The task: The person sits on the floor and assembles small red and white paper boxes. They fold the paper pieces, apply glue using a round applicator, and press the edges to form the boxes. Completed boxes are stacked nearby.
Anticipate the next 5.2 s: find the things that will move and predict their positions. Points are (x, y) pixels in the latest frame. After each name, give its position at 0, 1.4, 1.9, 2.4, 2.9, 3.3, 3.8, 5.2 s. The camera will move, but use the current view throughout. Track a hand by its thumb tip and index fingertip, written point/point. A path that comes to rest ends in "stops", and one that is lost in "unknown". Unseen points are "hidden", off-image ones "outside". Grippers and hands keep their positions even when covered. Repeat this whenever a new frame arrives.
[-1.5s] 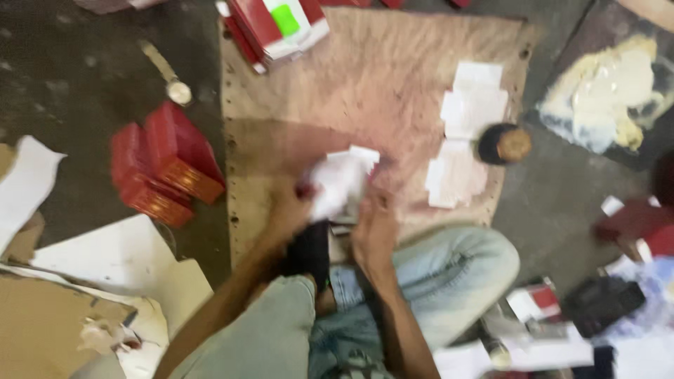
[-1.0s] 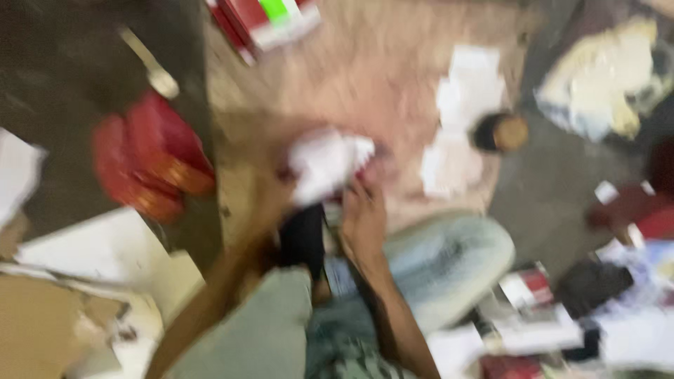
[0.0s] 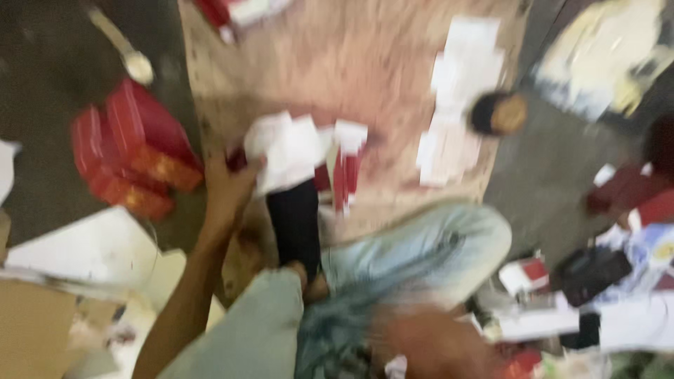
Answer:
bundle of red and white paper box blanks: (300, 156) (325, 167) (323, 169) (322, 170) (322, 169) (309, 147) (316, 144) (321, 165)
left hand: (265, 155)/(254, 130) (291, 161)/(281, 143) (297, 172)/(290, 158) (299, 170)/(291, 153) (304, 173)/(290, 153) (301, 165)/(290, 148) (306, 159)/(296, 143) (306, 176)/(297, 155)
right hand: (371, 228)/(369, 209) (358, 181)/(353, 168) (347, 186)/(344, 168) (347, 186)/(344, 172) (345, 184)/(340, 169) (340, 185)/(344, 169) (350, 179)/(352, 165) (347, 187)/(347, 167)

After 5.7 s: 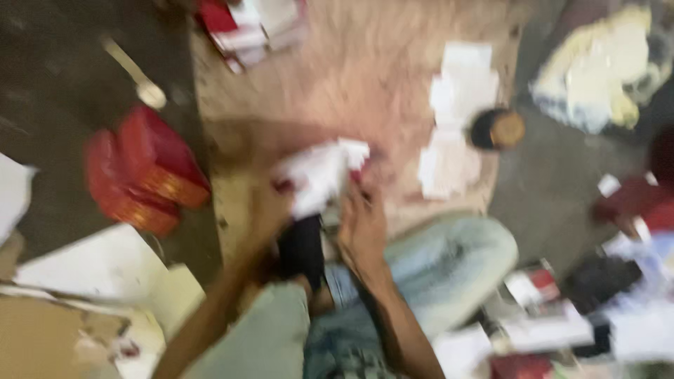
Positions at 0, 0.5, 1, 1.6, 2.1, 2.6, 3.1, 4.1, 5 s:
left hand: (307, 186)/(300, 165) (308, 184)/(297, 169) (306, 185)/(293, 171) (309, 188)/(295, 169) (310, 191)/(295, 169) (293, 180)/(278, 163) (296, 183)/(293, 167) (297, 184)/(288, 169) (304, 188)/(293, 167)
right hand: (351, 205)/(349, 187) (343, 201)/(346, 181) (344, 203)/(346, 186) (344, 201)/(345, 184) (345, 204)/(349, 182) (355, 235)/(352, 213) (347, 206)/(349, 183) (341, 203)/(344, 188) (339, 203)/(345, 180)

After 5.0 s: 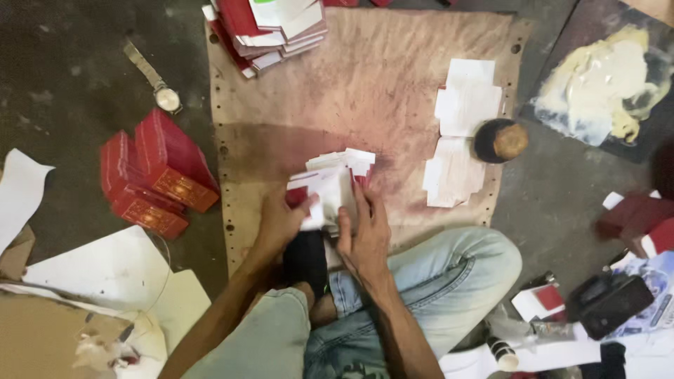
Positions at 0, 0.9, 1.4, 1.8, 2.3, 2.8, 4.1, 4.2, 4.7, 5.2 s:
bundle of red and white paper box blanks: (331, 189) (321, 181) (319, 180) (328, 182) (328, 181) (331, 182) (323, 181) (332, 182) (321, 179) (337, 184)
left hand: (311, 196)/(301, 176) (305, 190)/(298, 174) (308, 188)/(295, 170) (308, 188)/(293, 169) (307, 187)/(292, 169) (311, 186)/(296, 169) (306, 179)/(291, 164) (307, 178)/(295, 170) (316, 182)/(305, 168) (311, 193)/(296, 188)

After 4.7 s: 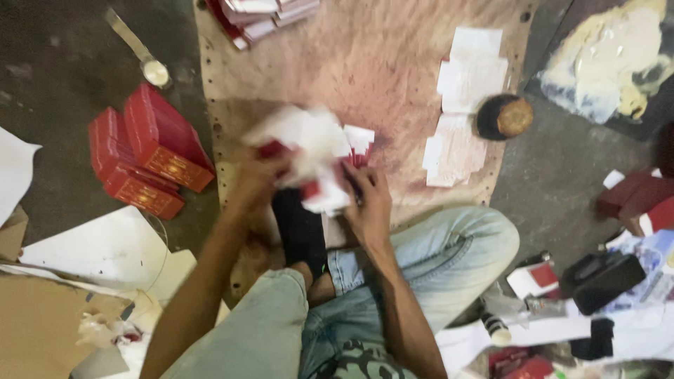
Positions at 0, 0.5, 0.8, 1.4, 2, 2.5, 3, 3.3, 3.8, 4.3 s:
bundle of red and white paper box blanks: (318, 156) (335, 162) (314, 155) (335, 160) (337, 164) (340, 168) (335, 166) (332, 162) (343, 138) (334, 161)
left hand: (313, 159)/(302, 145) (308, 171)/(293, 165) (283, 154)/(271, 148) (309, 165)/(300, 160) (327, 174)/(319, 154) (337, 190)/(340, 155) (333, 187)/(316, 126) (329, 188)/(317, 120) (311, 142)/(307, 124) (341, 165)/(346, 152)
right hand: (351, 183)/(349, 163) (340, 188)/(342, 170) (340, 192)/(339, 171) (342, 187)/(344, 174) (344, 188)/(345, 179) (352, 164)/(357, 142) (377, 129)/(394, 104) (337, 172)/(362, 145) (354, 160)/(373, 119) (355, 151)/(359, 129)

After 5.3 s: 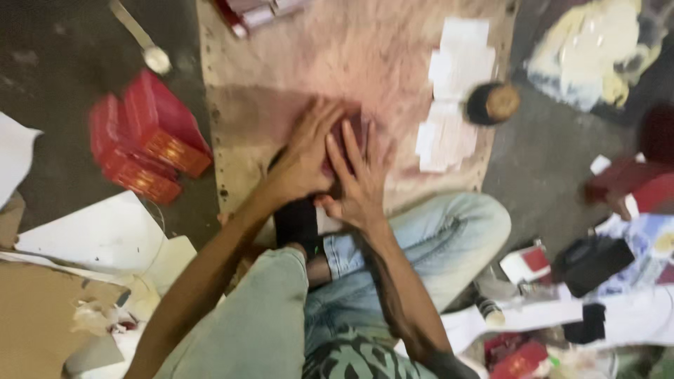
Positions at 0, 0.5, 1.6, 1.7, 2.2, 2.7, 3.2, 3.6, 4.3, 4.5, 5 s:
bundle of red and white paper box blanks: (343, 147) (341, 155) (316, 139) (324, 136) (325, 141) (315, 145) (343, 136) (333, 130) (327, 154) (321, 155) (299, 175)
left hand: (339, 166)/(346, 110) (333, 153)/(334, 135) (309, 125)/(310, 110) (311, 127)/(310, 109) (311, 132)/(310, 122) (317, 148)/(316, 126) (341, 125)/(336, 108) (342, 126)/(337, 115) (323, 156)/(327, 142) (320, 159)/(326, 147) (309, 172)/(313, 164)
right hand: (320, 200)/(339, 141) (367, 128)/(373, 106) (308, 171)/(330, 121) (314, 160)/(353, 108) (319, 159)/(365, 124) (330, 157)/(333, 130) (384, 91)/(393, 69) (447, 111)/(406, 127) (353, 148)/(358, 127) (339, 148)/(343, 131) (337, 155)/(333, 130)

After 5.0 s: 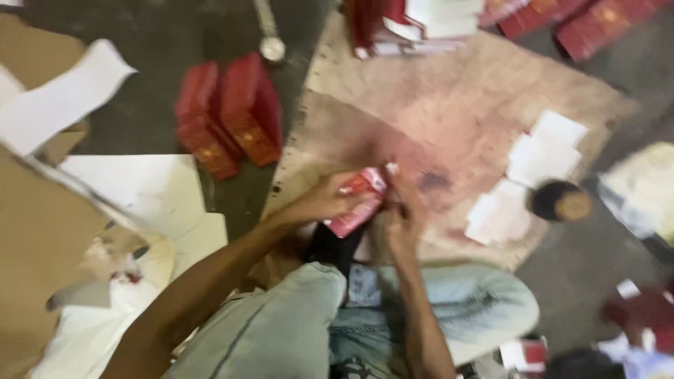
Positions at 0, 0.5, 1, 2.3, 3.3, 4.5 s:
bundle of red and white paper box blanks: (357, 200) (124, 104) (148, 98) (168, 103) stops
bundle of flat red paper boxes with gold print: (603, 24) (603, 24) (607, 17) (405, 167) (381, 193) (401, 164)
left hand: (361, 197)/(365, 189) (124, 118)/(117, 108) (137, 96)/(130, 93) (385, 179)/(395, 158) (394, 190)/(405, 175) (397, 187)/(396, 126)
right hand: (393, 190)/(399, 167) (608, 2)/outside (593, 5)/outside (403, 167)/(455, 137) (400, 192)/(413, 164) (416, 156)/(461, 122)

